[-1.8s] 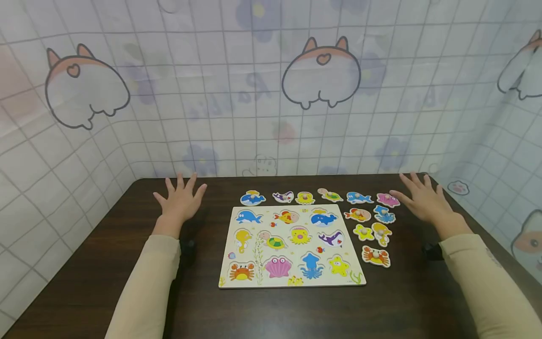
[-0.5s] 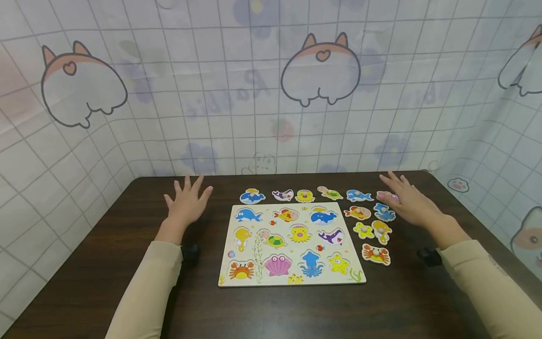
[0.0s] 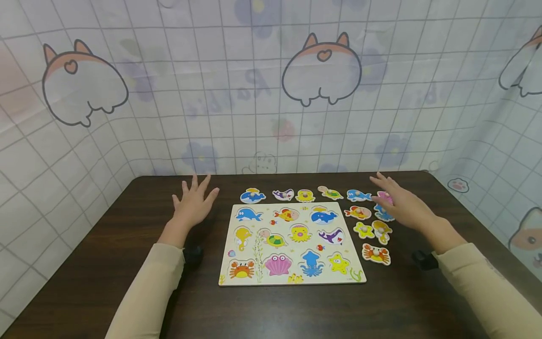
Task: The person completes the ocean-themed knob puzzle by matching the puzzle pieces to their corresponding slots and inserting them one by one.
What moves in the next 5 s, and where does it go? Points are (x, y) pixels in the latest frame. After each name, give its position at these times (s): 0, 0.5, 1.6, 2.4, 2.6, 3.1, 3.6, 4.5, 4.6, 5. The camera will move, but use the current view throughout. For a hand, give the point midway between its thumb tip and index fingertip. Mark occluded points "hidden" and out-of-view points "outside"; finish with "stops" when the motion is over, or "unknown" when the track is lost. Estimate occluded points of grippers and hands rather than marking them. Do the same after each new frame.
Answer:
orange and yellow fish puzzle piece: (359, 213) (359, 213) (359, 213) (358, 213) (358, 213) (358, 212) (358, 212) (352, 213) (350, 213) (344, 214)
left hand: (216, 181) (224, 188) (237, 206) (238, 214) unknown
right hand: (366, 188) (358, 192) (350, 202) (351, 207) (351, 209) (352, 210) (352, 209) (344, 210) (344, 210) (338, 212)

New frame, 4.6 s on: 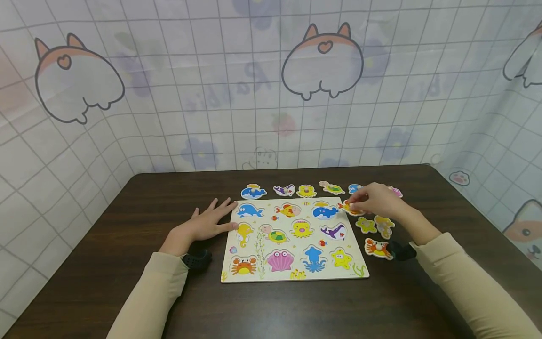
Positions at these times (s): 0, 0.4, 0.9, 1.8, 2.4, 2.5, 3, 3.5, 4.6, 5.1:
orange and yellow fish puzzle piece: (352, 208) (346, 210) (333, 209) (308, 207) (295, 207) (293, 206) (289, 208) stops
right hand: (346, 205) (340, 207) (328, 209) (304, 205) (292, 205) (291, 205) (286, 205) (285, 207) stops

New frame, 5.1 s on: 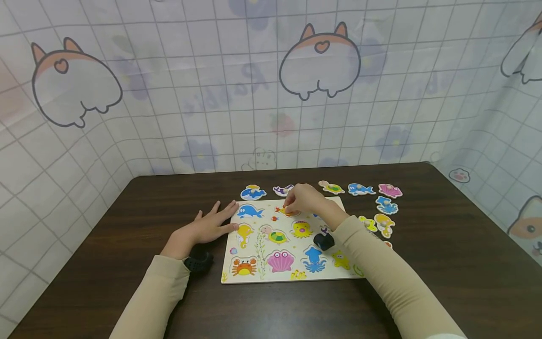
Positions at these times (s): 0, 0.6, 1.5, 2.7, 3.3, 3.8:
right hand: (284, 209) (293, 201) (337, 202) (360, 222) stops

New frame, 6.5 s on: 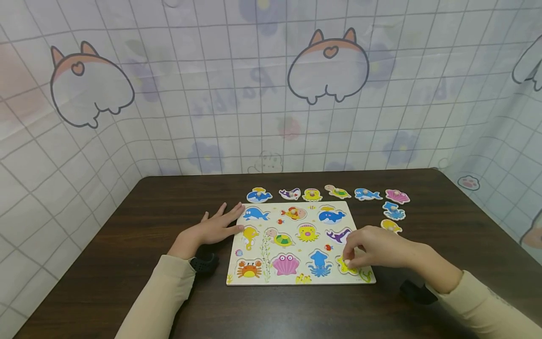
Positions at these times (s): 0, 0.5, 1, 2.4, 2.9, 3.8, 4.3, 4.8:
orange crab puzzle piece: hidden hidden hidden (386, 254) (386, 254) (366, 240) (336, 243) (314, 243)
right hand: (342, 261) (342, 260) (342, 260) (377, 247) (379, 251) (360, 239) (332, 242) (310, 242)

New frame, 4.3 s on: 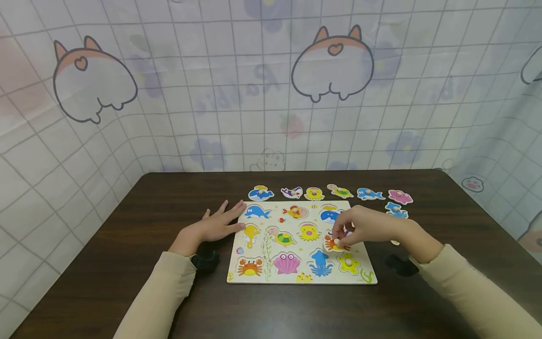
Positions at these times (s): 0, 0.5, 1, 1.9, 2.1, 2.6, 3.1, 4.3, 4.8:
orange crab puzzle piece: (338, 243) (315, 243) (290, 244) (259, 256) (256, 260) (251, 266) stops
right hand: (334, 241) (312, 241) (289, 243) (259, 254) (257, 258) (252, 263) (249, 263) (263, 243) (303, 217)

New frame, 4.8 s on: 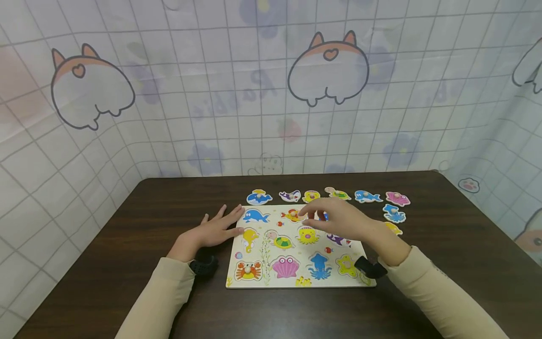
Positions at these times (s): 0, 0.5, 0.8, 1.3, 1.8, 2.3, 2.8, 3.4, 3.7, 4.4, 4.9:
yellow seahorse puzzle piece: (394, 229) (394, 229) (394, 229) (394, 229) (391, 233) (391, 233) (388, 231) (365, 221) (346, 213) (302, 206) (278, 211)
right hand: (301, 219) (341, 204) (355, 203) (377, 217) (385, 227) (385, 231) (380, 229) (360, 220) (341, 213) (302, 207) (278, 211)

